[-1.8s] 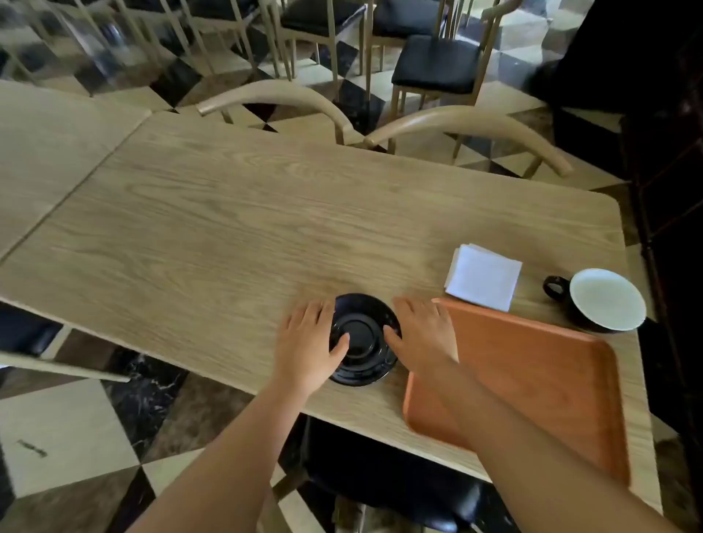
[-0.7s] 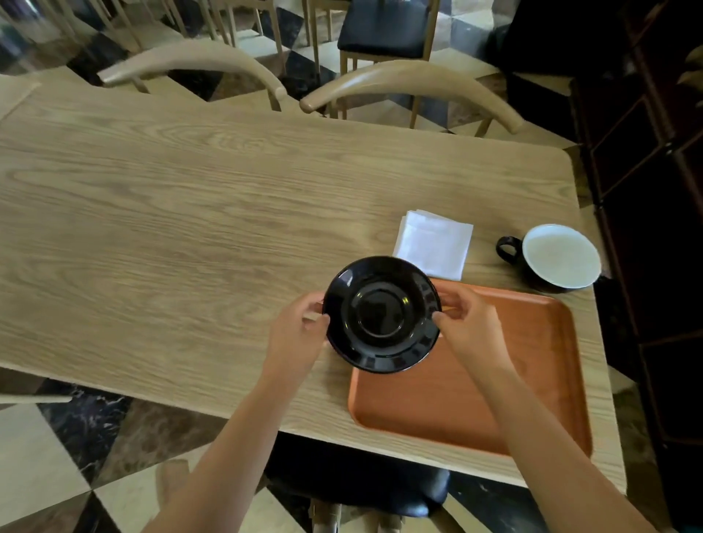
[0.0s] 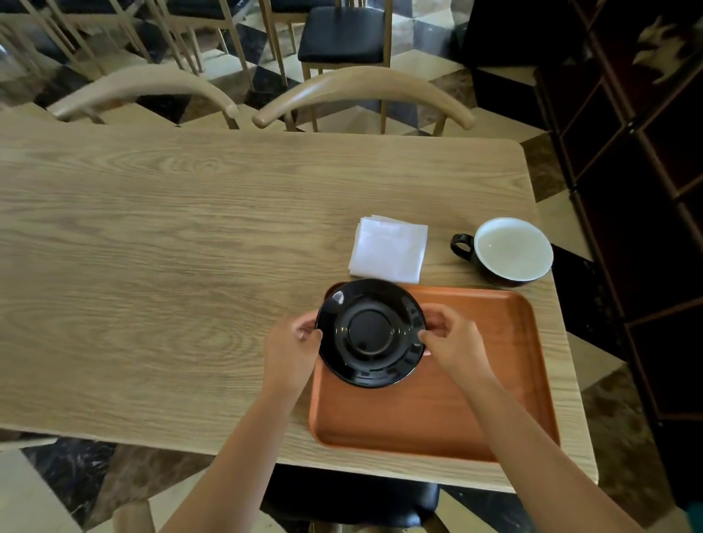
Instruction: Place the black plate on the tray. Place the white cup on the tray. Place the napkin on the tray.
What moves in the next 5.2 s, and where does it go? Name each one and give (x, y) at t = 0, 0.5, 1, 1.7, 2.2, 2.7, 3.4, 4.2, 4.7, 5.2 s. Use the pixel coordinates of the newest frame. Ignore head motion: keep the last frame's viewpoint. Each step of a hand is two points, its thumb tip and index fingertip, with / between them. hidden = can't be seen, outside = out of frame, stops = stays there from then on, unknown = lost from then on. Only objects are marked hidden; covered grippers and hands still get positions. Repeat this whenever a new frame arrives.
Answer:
black cup with white interior: (511, 251) (511, 251) (511, 251) (521, 262) (510, 307) stops
folded white napkin: (389, 249) (389, 249) (389, 249) (389, 249) (389, 249) (389, 249) (389, 249) (391, 243) (433, 235) (498, 382)
left hand: (315, 332)/(326, 312) (321, 315)/(318, 298) (468, 293)/(492, 243) (487, 298)/(482, 269) (487, 338)/(470, 316) (483, 340)/(471, 306) (374, 253)/(369, 215) (374, 237)/(379, 233) (395, 231)/(404, 219) (447, 374)/(447, 369)
right hand: (422, 336)/(411, 312) (421, 318)/(419, 299) (521, 292)/(527, 253) (530, 316)/(539, 296) (525, 361)/(529, 338) (522, 360)/(528, 328) (411, 263)/(399, 231) (412, 242)/(407, 223) (469, 225)/(472, 198) (537, 398)/(534, 372)

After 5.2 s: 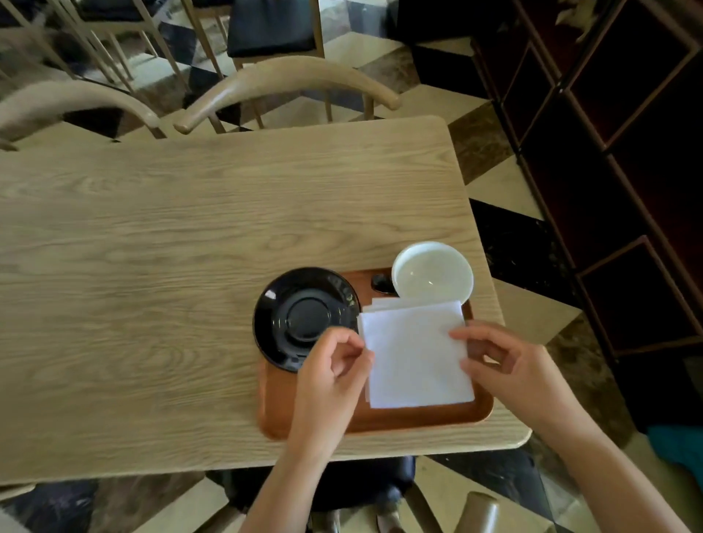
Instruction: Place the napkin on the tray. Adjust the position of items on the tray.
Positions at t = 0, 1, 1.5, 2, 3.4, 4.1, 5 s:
black cup with white interior: (432, 276) (432, 276) (432, 276) (432, 276) (432, 276) (415, 284) (412, 288)
folded white napkin: (416, 353) (428, 377) stops
left hand: (371, 354)/(369, 349) (409, 437)/(408, 382) (384, 419)/(380, 363) (288, 400)/(281, 357) (381, 346)/(374, 305) (391, 324)/(399, 314) (426, 406)/(433, 375)
right hand: (457, 361)/(448, 338) (450, 400)/(447, 366) (422, 388)/(421, 350) (350, 371)/(345, 352) (444, 322)/(446, 282) (449, 322)/(446, 303) (457, 394)/(447, 364)

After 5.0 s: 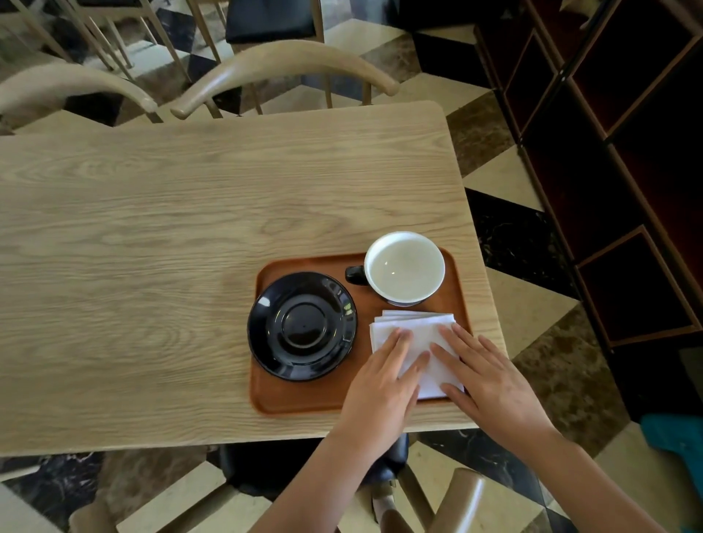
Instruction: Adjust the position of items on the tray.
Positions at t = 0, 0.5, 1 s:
folded white napkin: (417, 355) (402, 362) (404, 354)
left hand: (415, 386)/(423, 356) (399, 384)/(407, 358) (392, 395)/(397, 354)
right hand: (445, 373)/(437, 345) (427, 387)/(419, 351) (426, 397)/(424, 356)

